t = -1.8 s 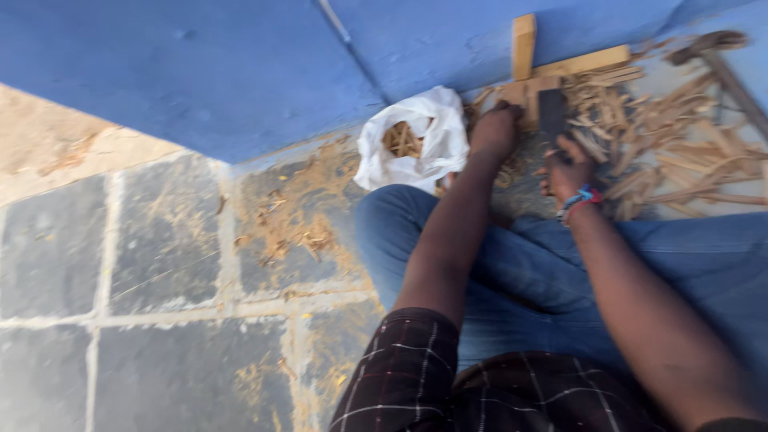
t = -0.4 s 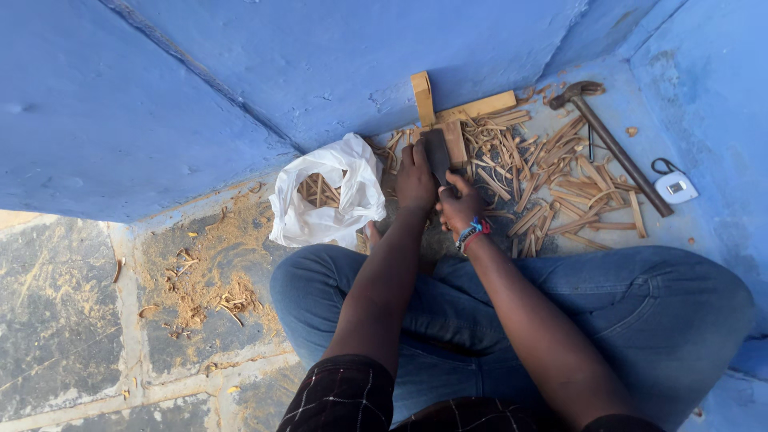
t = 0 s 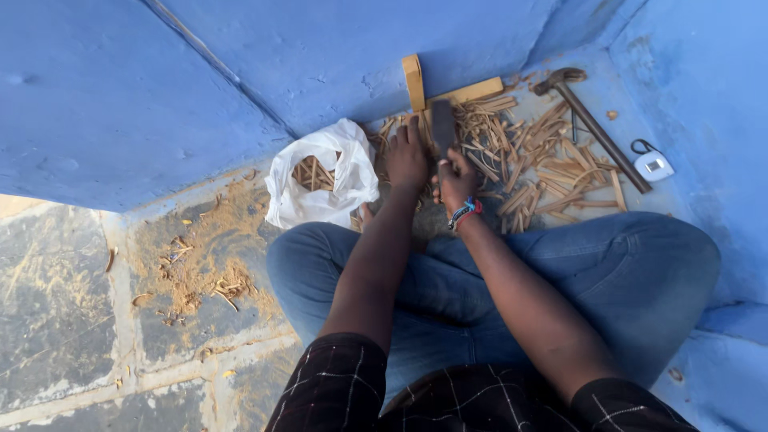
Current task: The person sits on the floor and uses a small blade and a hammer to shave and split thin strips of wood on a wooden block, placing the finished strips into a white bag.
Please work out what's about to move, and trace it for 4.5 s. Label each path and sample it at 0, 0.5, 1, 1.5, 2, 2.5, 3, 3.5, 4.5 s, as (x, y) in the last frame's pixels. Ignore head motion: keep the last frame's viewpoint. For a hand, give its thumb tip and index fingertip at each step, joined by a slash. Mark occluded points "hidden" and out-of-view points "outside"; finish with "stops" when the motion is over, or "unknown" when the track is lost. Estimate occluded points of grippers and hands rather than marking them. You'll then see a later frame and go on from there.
wide dark scraper blade with handle: (444, 136) (448, 153) (470, 150) (455, 150) (464, 146) (462, 149) (457, 153) (444, 171) (444, 148)
left hand: (423, 153)/(413, 123) (424, 155)/(420, 131) (413, 140)/(414, 134) (426, 129)/(431, 121) (421, 127)/(424, 121) (433, 148)/(429, 138) (433, 156)/(431, 140) (428, 149)/(404, 120) (427, 153)/(407, 117)
right hand: (442, 165)/(447, 154) (452, 177)/(455, 167) (461, 176)/(468, 166) (450, 180)/(456, 169) (462, 175)/(469, 163) (458, 178)/(463, 167) (458, 178)/(462, 168) (453, 197)/(455, 185) (452, 173)/(455, 164)

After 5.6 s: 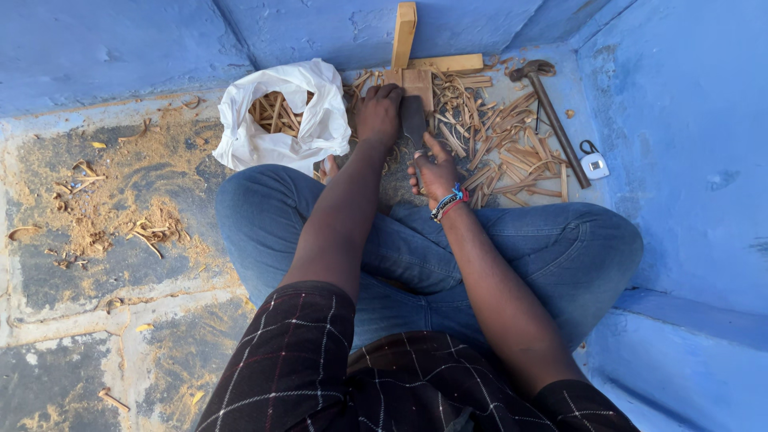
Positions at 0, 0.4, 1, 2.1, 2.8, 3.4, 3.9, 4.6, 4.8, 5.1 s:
wide dark scraper blade with handle: (414, 126) (412, 121) (412, 116) (464, 100) (459, 89) (435, 83) (433, 87) (434, 109) (423, 136) (417, 133)
thin pale wood strip: hidden hidden hidden (416, 104) (416, 112) (409, 104) (400, 79) hidden hidden hidden
left hand: (396, 104)/(402, 92) (397, 105)/(404, 94) (400, 106)/(407, 91) (400, 100)/(402, 95) (398, 110)/(402, 78) (401, 114)/(400, 74) (399, 113)/(400, 88) stops
right hand: (416, 155)/(425, 134) (411, 151)/(418, 131) (407, 142)/(415, 124) (449, 123)/(458, 110) (442, 117)/(456, 106) (426, 114)/(445, 98) (423, 117)/(437, 102) (433, 145)/(438, 131) (431, 164)/(433, 152) (426, 161)/(426, 151)

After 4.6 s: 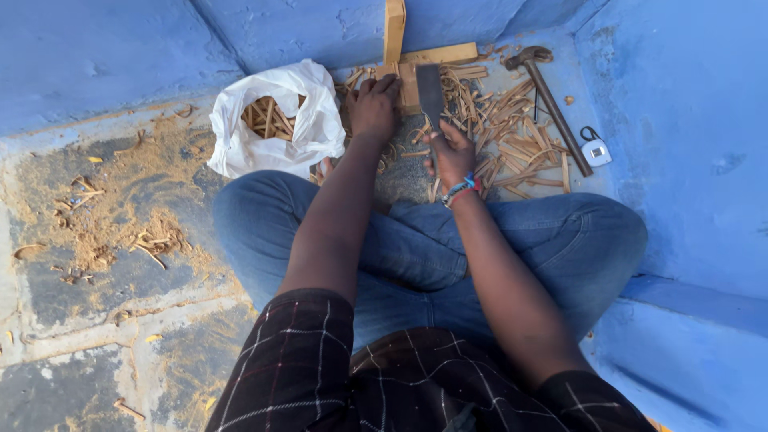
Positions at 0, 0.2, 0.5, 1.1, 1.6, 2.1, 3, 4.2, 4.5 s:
wide dark scraper blade with handle: (431, 100) (421, 128) (415, 125) (413, 121) (411, 109) (407, 98) (448, 78) (433, 85) (469, 79)
left hand: (394, 109)/(398, 79) (391, 110)/(399, 81) (388, 105)/(398, 81) (392, 99)/(399, 80) (390, 95)/(396, 70) (394, 95)/(397, 74) (403, 103)/(404, 85) (405, 105)/(408, 95) (396, 98)/(403, 86)
right hand: (432, 137)/(436, 121) (431, 156)/(433, 143) (426, 153)/(426, 143) (419, 148)/(419, 139) (415, 131)/(416, 122) (410, 124)/(411, 116) (442, 111)/(444, 104) (438, 113)/(430, 110) (461, 108)/(451, 107)

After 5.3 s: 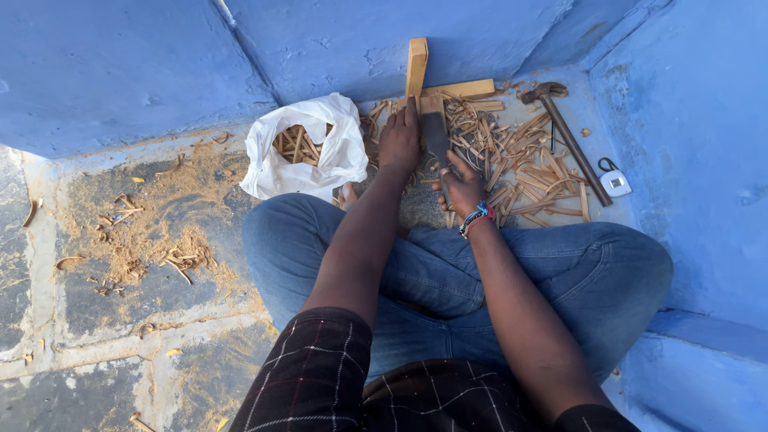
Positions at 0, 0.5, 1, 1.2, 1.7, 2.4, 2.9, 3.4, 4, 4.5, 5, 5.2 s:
wide dark scraper blade with handle: (437, 144) (433, 140) (429, 124) (458, 117) (456, 124) (431, 138) (424, 116) (425, 127) (428, 111) (462, 114) (436, 127) (441, 141)
thin pale wood strip: hidden hidden hidden hidden (421, 99) (420, 100) hidden hidden hidden hidden (421, 111) (441, 130)
left hand: (412, 129)/(409, 96) (413, 128)/(406, 93) (419, 134)/(410, 96) (418, 134)/(422, 99) (418, 125)/(423, 113) (412, 123)/(396, 92) (416, 132)/(395, 96) (404, 117)/(387, 85) (417, 129)/(401, 90) (399, 99)/(398, 95) (415, 99)/(423, 87) (433, 108)/(442, 101)
right hand: (443, 171)/(448, 151) (438, 169)/(440, 150) (432, 151)/(435, 135) (449, 151)/(457, 137) (451, 156)/(457, 141) (441, 163)/(438, 148) (434, 146)/(434, 132) (435, 151)/(433, 138) (433, 138)/(435, 124) (456, 141)/(462, 130) (434, 158)/(439, 147) (429, 162)/(435, 146)

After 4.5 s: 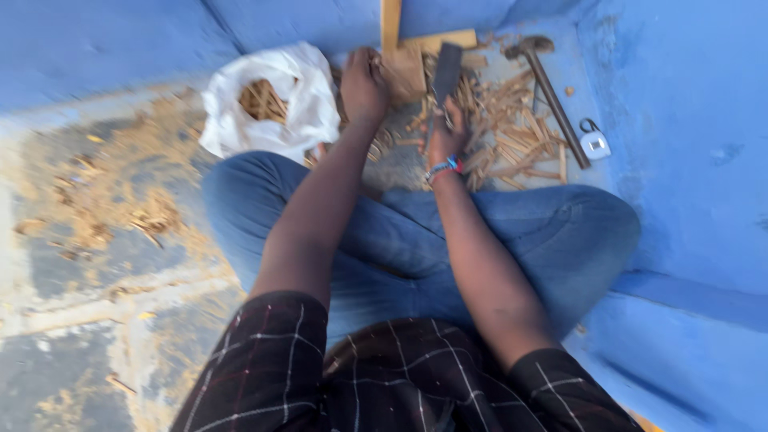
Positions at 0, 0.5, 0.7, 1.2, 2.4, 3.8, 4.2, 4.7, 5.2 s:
wide dark scraper blade with handle: (444, 79) (418, 94) (423, 110) (415, 81) (418, 101) (412, 90) (412, 98) (409, 95) (405, 91)
thin pale wood strip: hidden (399, 75) (420, 96) hidden (418, 83) hidden hidden hidden hidden
left hand: (377, 63)/(376, 58) (392, 61)/(401, 48) (412, 71)/(421, 64) (421, 117)/(442, 104) (411, 91)/(414, 75) (494, 158)/(499, 149) (509, 176)/(515, 156) (510, 160)/(508, 155) (514, 143)/(521, 131)
right hand: (437, 109)/(444, 97) (416, 127)/(422, 115) (411, 132)/(417, 114) (403, 121)/(415, 113) (408, 125)/(416, 115) (395, 124)/(419, 104) (398, 122)/(421, 106) (396, 121)/(411, 115) (389, 122)/(408, 108)

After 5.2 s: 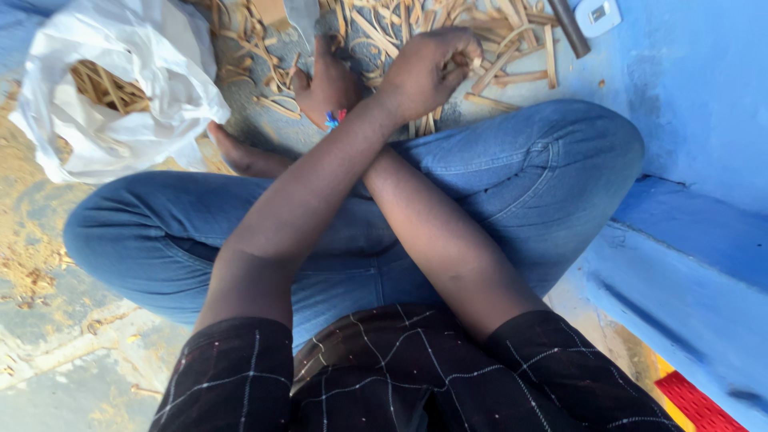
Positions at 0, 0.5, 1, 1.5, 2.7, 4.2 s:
thin brown wood strip: (470, 59) (456, 32) (387, 71) hidden hidden hidden
left hand: (465, 72)/(470, 55) (451, 46)/(457, 15) (390, 102)/(381, 91) (424, 72)/(419, 55) (427, 51)/(427, 39) (337, 110)/(332, 86)
right hand: (297, 71)/(317, 40) (304, 87)/(325, 63) (298, 99)/(321, 67) (305, 85)/(325, 60) (311, 85)/(327, 69) (317, 86)/(315, 53)

